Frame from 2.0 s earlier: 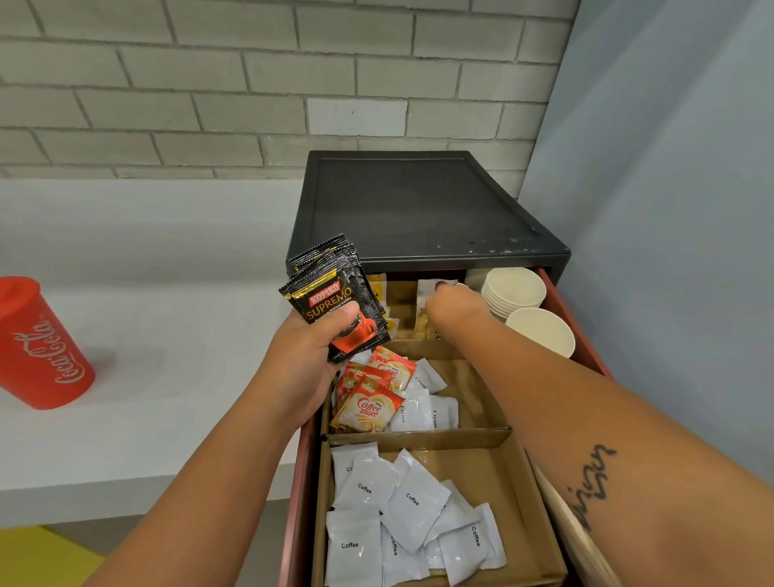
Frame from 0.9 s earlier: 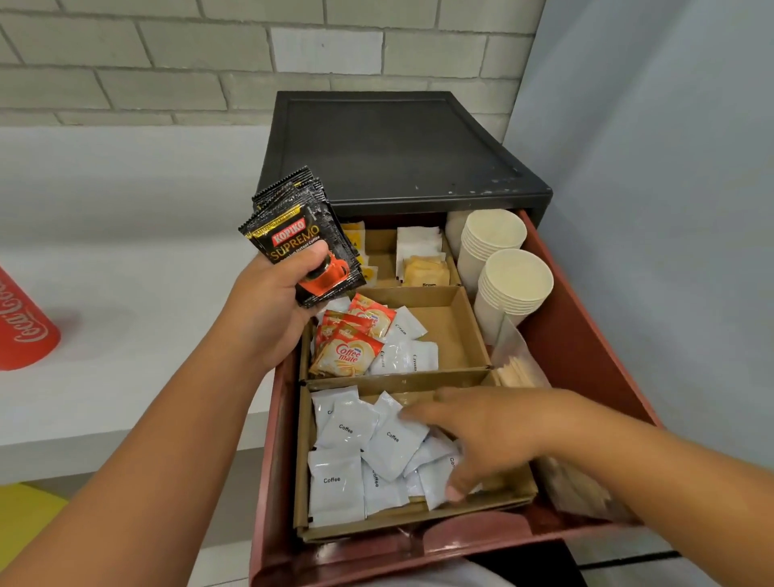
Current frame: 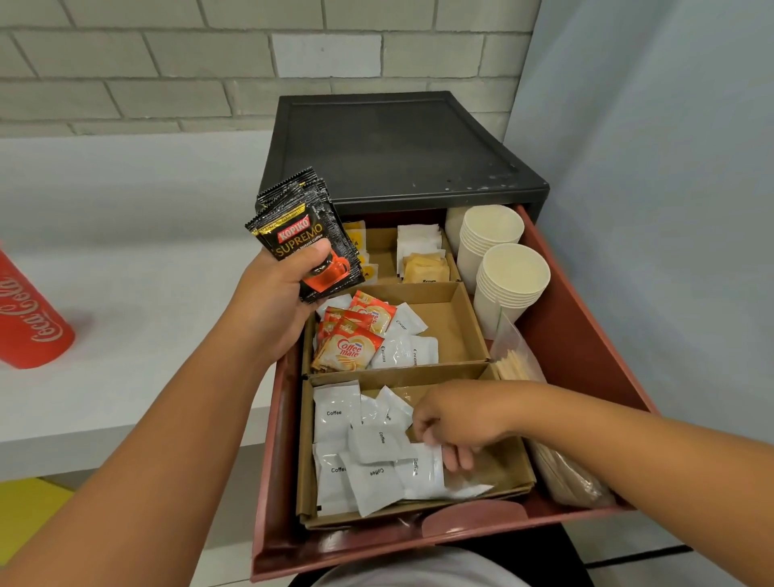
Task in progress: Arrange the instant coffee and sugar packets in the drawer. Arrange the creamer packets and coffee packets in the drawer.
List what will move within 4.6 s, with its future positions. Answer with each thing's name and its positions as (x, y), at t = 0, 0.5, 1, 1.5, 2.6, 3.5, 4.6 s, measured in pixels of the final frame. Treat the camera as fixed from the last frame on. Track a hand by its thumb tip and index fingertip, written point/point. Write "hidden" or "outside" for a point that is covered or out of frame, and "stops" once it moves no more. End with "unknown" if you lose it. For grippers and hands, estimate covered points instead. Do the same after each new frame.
stack of black Kopiko coffee sachets: (305, 236) (304, 237) (302, 238) (304, 240) (305, 240) (306, 242) (471, 431)
brown sugar packet: hidden (405, 433) (401, 266) (409, 274) (414, 268) (409, 269) (428, 269)
left hand: (326, 240)/(318, 220) (322, 240)/(315, 219) (320, 241)/(315, 221) (322, 243)/(316, 223) (323, 242)/(317, 225) (325, 244)/(320, 226) (466, 449)/(456, 438)
right hand: (426, 435)/(430, 449) (422, 415)/(420, 427) (423, 262)/(417, 250) (425, 263)/(409, 258) (440, 268)/(430, 254) (428, 262)/(421, 250) (450, 410)/(423, 379)

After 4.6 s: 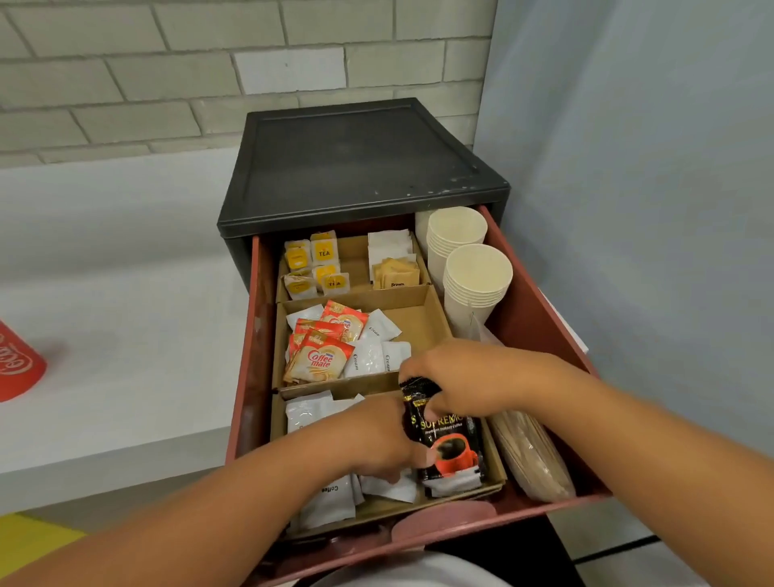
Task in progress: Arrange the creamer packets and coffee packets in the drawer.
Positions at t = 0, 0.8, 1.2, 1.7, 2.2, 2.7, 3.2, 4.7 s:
stack of black Kopiko coffee sachets: (443, 433) (436, 438) (416, 463) (433, 469) (440, 473) (450, 472) (453, 478) (443, 386)
bunch of white coffee packets: (336, 487) (357, 483) (350, 468) (349, 463) (358, 460) (362, 490) (352, 469) (324, 461)
left hand: (438, 452)/(428, 441) (407, 450)/(399, 464) (317, 465)/(313, 470) (316, 446)/(305, 458) (355, 455)/(350, 440) (388, 468)/(385, 450) (340, 479)/(356, 431) (312, 378)/(309, 381)
right hand: (421, 415)/(394, 385) (440, 461)/(390, 395) (416, 475)/(376, 421) (435, 469)/(392, 445) (437, 480)/(417, 464) (439, 457)/(399, 433) (408, 456)/(396, 416) (352, 483)/(340, 459)

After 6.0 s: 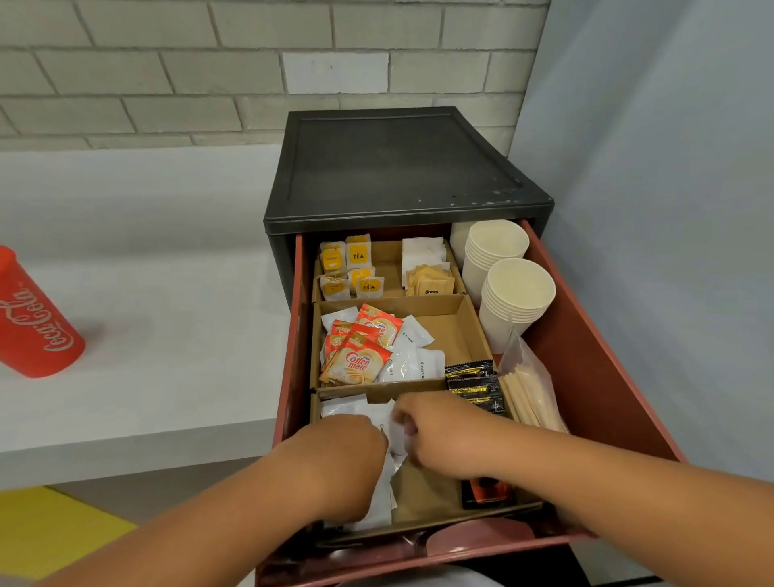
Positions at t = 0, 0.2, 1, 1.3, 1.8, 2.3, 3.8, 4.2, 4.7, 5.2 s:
bunch of white coffee packets: (381, 454) (379, 453) (376, 476) (375, 468) (356, 470) (359, 473) (357, 475) (356, 476) (352, 488) (366, 493)
left hand: (359, 475)/(372, 454) (371, 487)/(392, 448) (354, 470)/(370, 446) (348, 489)/(359, 459) (333, 410)/(357, 389) (333, 414)/(368, 406) (340, 395)/(360, 393) (334, 412)/(335, 411) (335, 425)/(348, 430) (358, 478)/(343, 452)
right hand: (409, 433)/(394, 421) (399, 435)/(387, 407) (379, 433)/(396, 447) (402, 420)/(402, 428) (370, 444)/(363, 429) (402, 411)/(386, 412) (368, 415)/(364, 421) (373, 435)/(352, 426) (394, 456)/(349, 442) (387, 450)/(359, 435)

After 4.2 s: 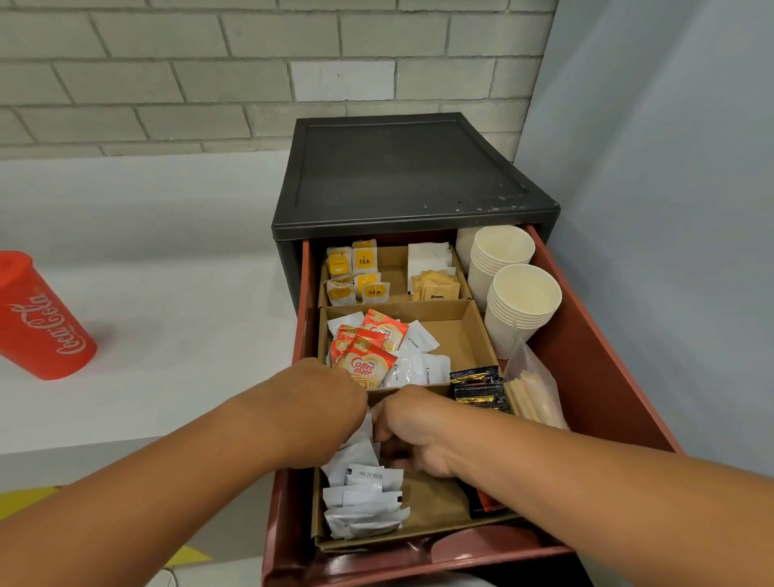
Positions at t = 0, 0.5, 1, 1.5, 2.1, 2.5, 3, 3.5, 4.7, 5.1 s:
bunch of white coffee packets: (362, 481) (358, 493) (372, 498) (388, 490) (371, 498) (365, 498) (361, 497) (360, 500) (365, 498) (360, 490)
left hand: (339, 416)/(340, 415) (340, 429)/(354, 434) (363, 482)/(349, 457) (379, 523)/(353, 479) (358, 510)/(356, 442) (324, 506)/(348, 457) (338, 476)/(340, 455) (369, 499)/(349, 466) (342, 513)/(345, 476) (353, 496)/(362, 435)
right hand: (379, 440)/(358, 431) (399, 461)/(354, 446) (392, 455)/(365, 439) (411, 430)/(416, 449) (421, 469)/(355, 445) (398, 501)/(369, 461) (400, 492)/(369, 466) (391, 517)/(385, 490) (382, 527)/(374, 484) (370, 539)/(348, 469)

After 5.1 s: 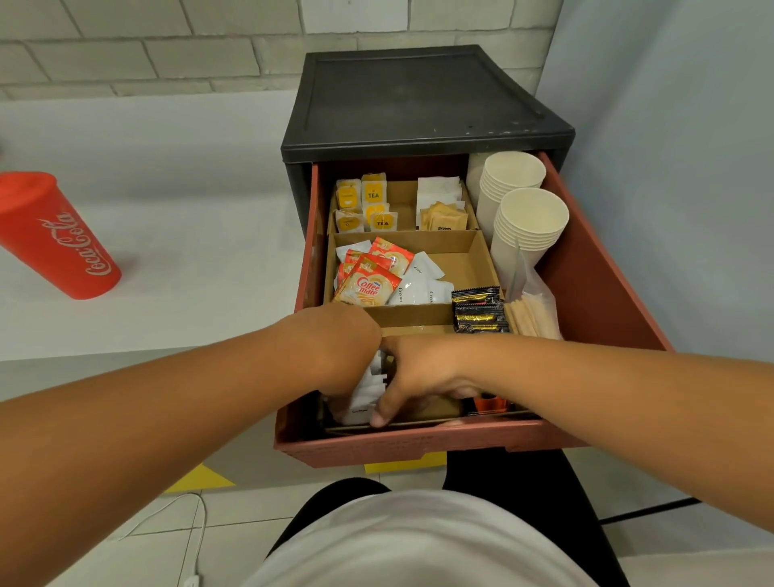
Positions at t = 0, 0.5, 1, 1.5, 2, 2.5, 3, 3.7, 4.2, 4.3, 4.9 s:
bunch of white coffee packets: (365, 390) (370, 381) (357, 371) (353, 370) (357, 380) (355, 378) (360, 393) (357, 378) (356, 381) (358, 387) (359, 396)
left hand: (359, 394)/(368, 346) (357, 371)/(361, 328) (356, 321)/(353, 301) (349, 299)/(349, 296) (361, 355)/(343, 318) (355, 335)/(351, 299) (343, 367)/(344, 345) (343, 315)/(348, 305) (371, 350)/(346, 318) (366, 371)/(338, 331) (350, 336)/(357, 340)
right hand: (374, 426)/(355, 375) (362, 401)/(368, 333) (364, 402)/(369, 339) (345, 380)/(361, 351) (343, 394)/(363, 352) (347, 384)/(369, 367) (377, 408)/(378, 381) (386, 376)/(396, 384) (371, 351)/(370, 343) (368, 352)/(367, 344) (393, 394)/(400, 393)

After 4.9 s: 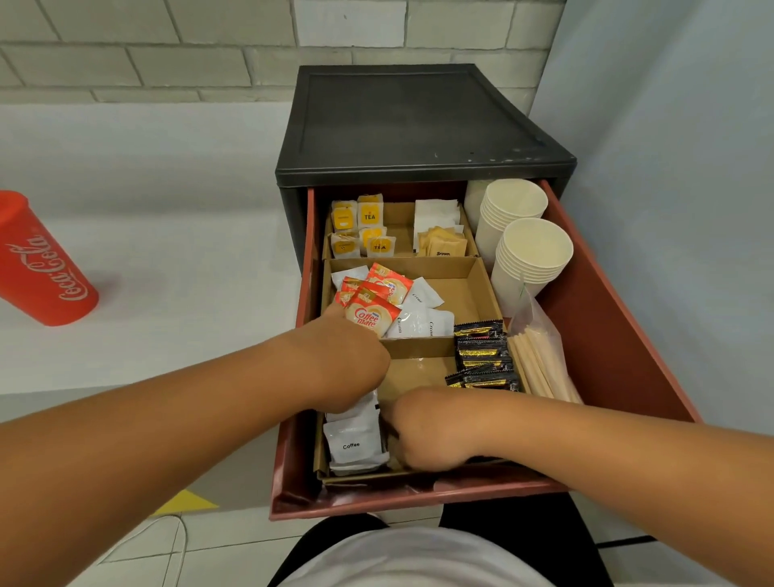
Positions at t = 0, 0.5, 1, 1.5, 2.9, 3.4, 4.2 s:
stack of black Kopiko coffee sachets: (486, 369) (486, 369) (498, 434) (500, 442) (487, 391) stops
bunch of white creamer packets: (422, 316) (422, 316) (422, 316) (422, 316) (436, 292) (442, 243) (453, 267)
orange Coffee-mate creamer packets: (373, 300) (373, 300) (373, 300) (397, 287) (375, 307) (370, 321) (370, 321)
left hand: (348, 374)/(354, 377) (343, 354)/(354, 354) (421, 380)/(408, 378) (391, 312)/(393, 294) (422, 306)/(426, 265) (467, 267)/(461, 257) (464, 271)/(453, 265)
right hand: (393, 436)/(399, 431) (393, 413)/(379, 391) (457, 401)/(466, 395) (452, 413)/(459, 388) (446, 270)/(429, 278) (432, 219)/(428, 181) (471, 180)/(450, 165)

